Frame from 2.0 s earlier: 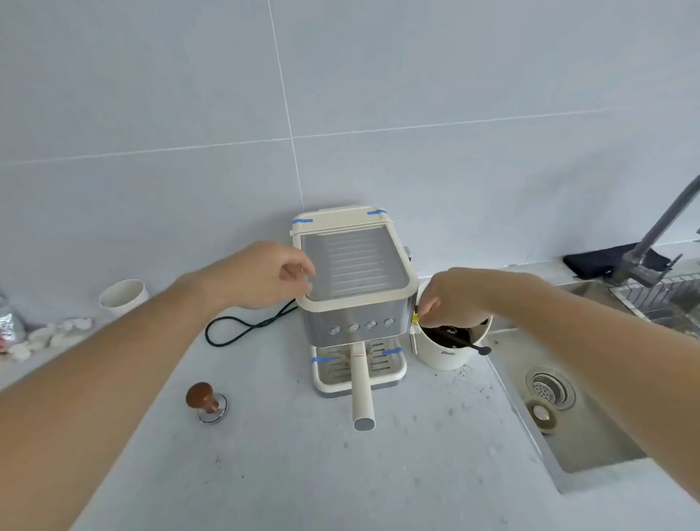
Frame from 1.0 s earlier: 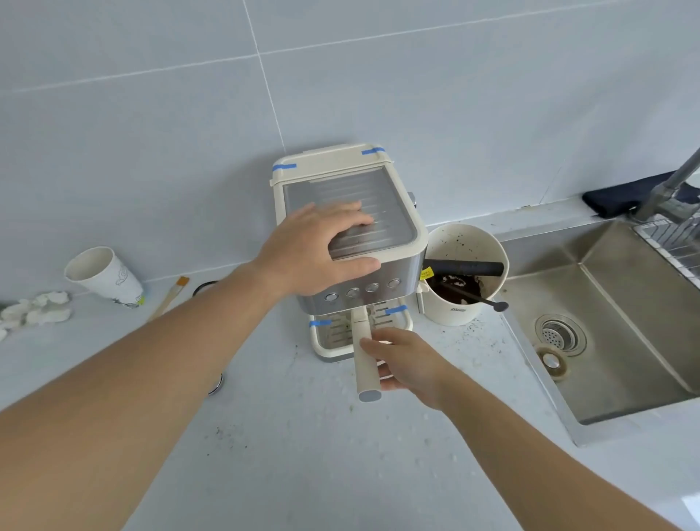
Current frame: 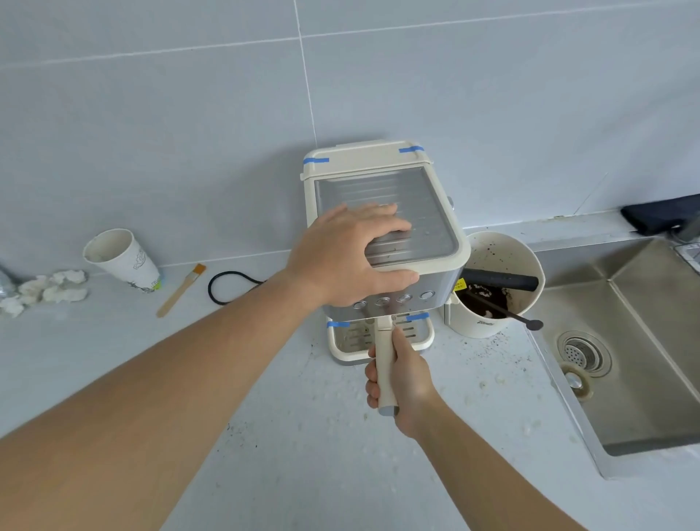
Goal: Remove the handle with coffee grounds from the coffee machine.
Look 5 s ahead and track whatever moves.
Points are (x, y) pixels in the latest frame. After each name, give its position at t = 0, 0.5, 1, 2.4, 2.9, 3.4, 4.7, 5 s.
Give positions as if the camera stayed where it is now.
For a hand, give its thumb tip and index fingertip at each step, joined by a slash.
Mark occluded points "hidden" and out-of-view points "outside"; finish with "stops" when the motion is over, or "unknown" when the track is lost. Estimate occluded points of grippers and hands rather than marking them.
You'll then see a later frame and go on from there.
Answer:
cream-handled portafilter: (385, 357) (383, 357) (382, 361) (346, 354) (342, 348) (326, 338) (398, 404) (441, 419)
left hand: (415, 273)/(410, 224) (416, 274)/(410, 221) (409, 272)/(416, 221) (404, 271)/(417, 218) (404, 272)/(417, 218) (405, 272)/(417, 218) (402, 263)/(412, 219) (408, 246)/(411, 215)
right hand: (391, 330)/(369, 362) (393, 335)/(369, 360) (392, 334)/(369, 359) (360, 330)/(341, 345) (342, 340)/(330, 336) (320, 332)/(320, 325) (382, 421)/(372, 402) (426, 437)/(406, 415)

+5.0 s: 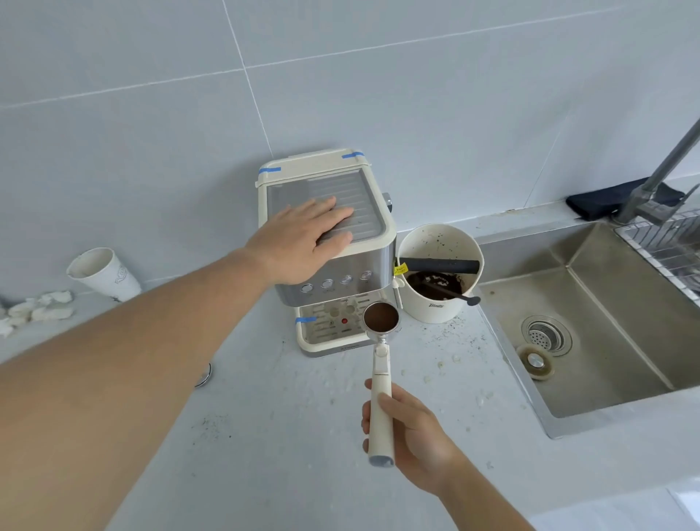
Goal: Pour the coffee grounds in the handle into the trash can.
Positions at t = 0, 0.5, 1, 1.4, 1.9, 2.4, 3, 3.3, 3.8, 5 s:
cream-handled portafilter: (382, 381) (445, 372) (510, 321) (528, 283) (504, 266) (488, 260) (477, 256) (475, 251) (472, 258) (474, 259)
left hand: (344, 233)/(349, 208) (352, 224)/(350, 214) (396, 200)/(375, 210) (392, 200)/(377, 200) (393, 198)/(377, 198) (392, 199)/(376, 201) (392, 197)/(375, 195) (392, 198)/(375, 193) (392, 198)/(372, 190) (391, 200)/(370, 189)
right hand: (372, 400)/(360, 387) (445, 392)/(415, 378) (519, 343)/(481, 333) (535, 294)/(499, 286) (505, 281)/(489, 275) (490, 277)/(476, 266) (488, 279)/(479, 255) (487, 274)/(481, 252) (483, 276)/(477, 256) (484, 279)/(478, 258)

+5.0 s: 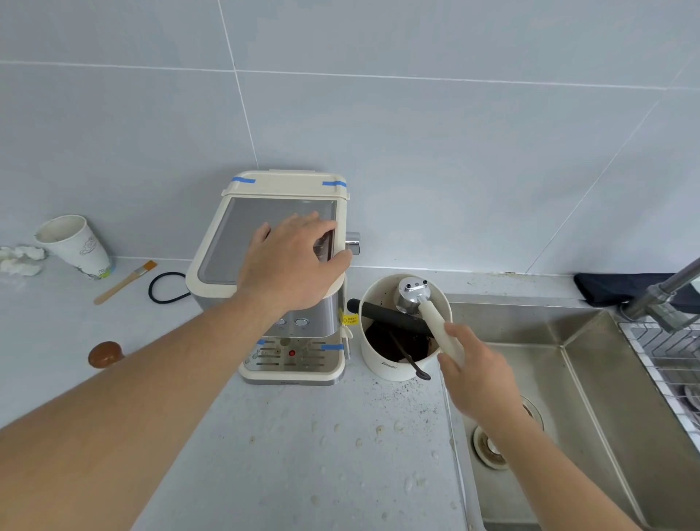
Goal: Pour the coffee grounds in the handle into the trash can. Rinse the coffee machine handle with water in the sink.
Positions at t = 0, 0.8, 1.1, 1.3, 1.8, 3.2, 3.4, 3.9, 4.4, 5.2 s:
cream-handled portafilter: (439, 326) (441, 328) (443, 326) (452, 328) (455, 337) outside outside outside outside (692, 374)
left hand: (347, 246)/(335, 226) (347, 248)/(335, 226) (347, 249)/(334, 226) (346, 249)/(335, 231) (344, 252)/(330, 249) (677, 347)/(691, 358) outside outside outside (686, 369)/outside
right hand: (443, 352)/(445, 326) (443, 364)/(451, 334) (451, 361)/(460, 348) (453, 357)/(458, 343) (458, 353)/(441, 356) outside outside outside outside outside

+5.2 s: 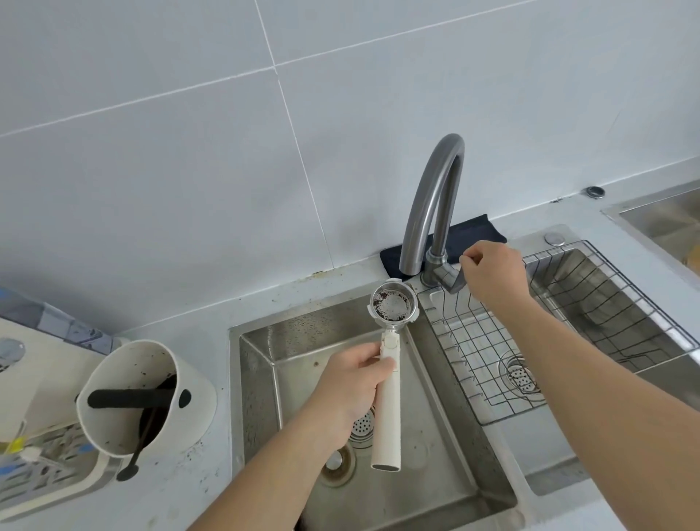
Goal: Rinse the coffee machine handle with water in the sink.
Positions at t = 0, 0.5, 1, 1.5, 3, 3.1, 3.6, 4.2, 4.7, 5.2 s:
cream-handled portafilter: (389, 372) (394, 367) (402, 357) (407, 364) (406, 365) (403, 365) (393, 376) (365, 364) (385, 351) (401, 329)
left hand: (393, 364)/(408, 355) (397, 359)/(409, 344) (404, 350)/(418, 341) (412, 348)/(420, 351) (409, 355)/(425, 346) (407, 356)/(423, 349) (402, 360)/(410, 357) (375, 352)/(393, 339) (393, 340)/(404, 320) (404, 317)/(411, 304)

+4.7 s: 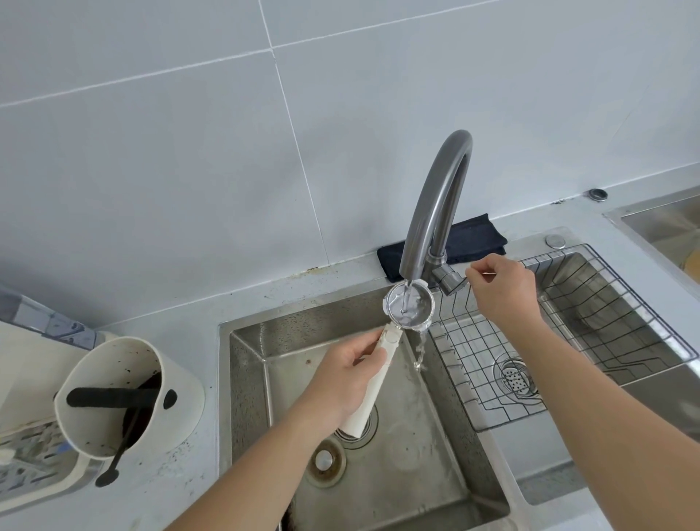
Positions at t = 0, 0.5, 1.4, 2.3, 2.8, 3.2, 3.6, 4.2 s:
cream-handled portafilter: (382, 357) (398, 334) (407, 307) (392, 385) (357, 372) (352, 358) (382, 363) (365, 395)
left hand: (390, 345)/(402, 325) (402, 321)/(410, 309) (413, 293)/(426, 299) (402, 365)/(415, 368) (369, 361)/(387, 347) (362, 355)/(373, 327) (386, 356)/(398, 335) (375, 383)/(383, 381)

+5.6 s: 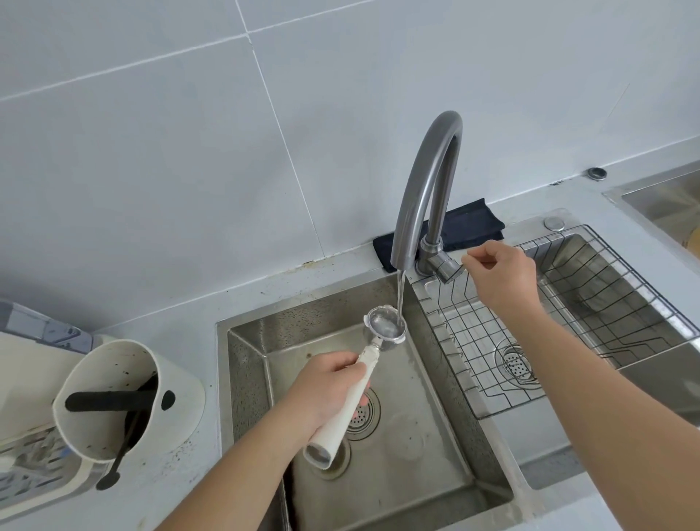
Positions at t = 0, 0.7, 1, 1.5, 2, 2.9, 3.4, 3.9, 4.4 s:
cream-handled portafilter: (357, 383) (305, 352) (305, 351) (328, 384) (320, 396) (278, 428) (256, 425) (237, 441) outside
left hand: (364, 365)/(374, 363) (315, 355)/(319, 328) (309, 356)/(311, 328) (329, 368)/(337, 349) (323, 380)/(330, 361) (281, 404)/(288, 392) (257, 396)/(263, 387) (239, 410)/(242, 405) (126, 506)/(127, 493)
right hand: (467, 257)/(465, 261) (467, 256)/(470, 263) (467, 258)/(469, 262) (465, 257)/(469, 257) (460, 246)/(464, 242) (460, 260)/(469, 256) (347, 404)/(342, 402) outside/(224, 497) outside

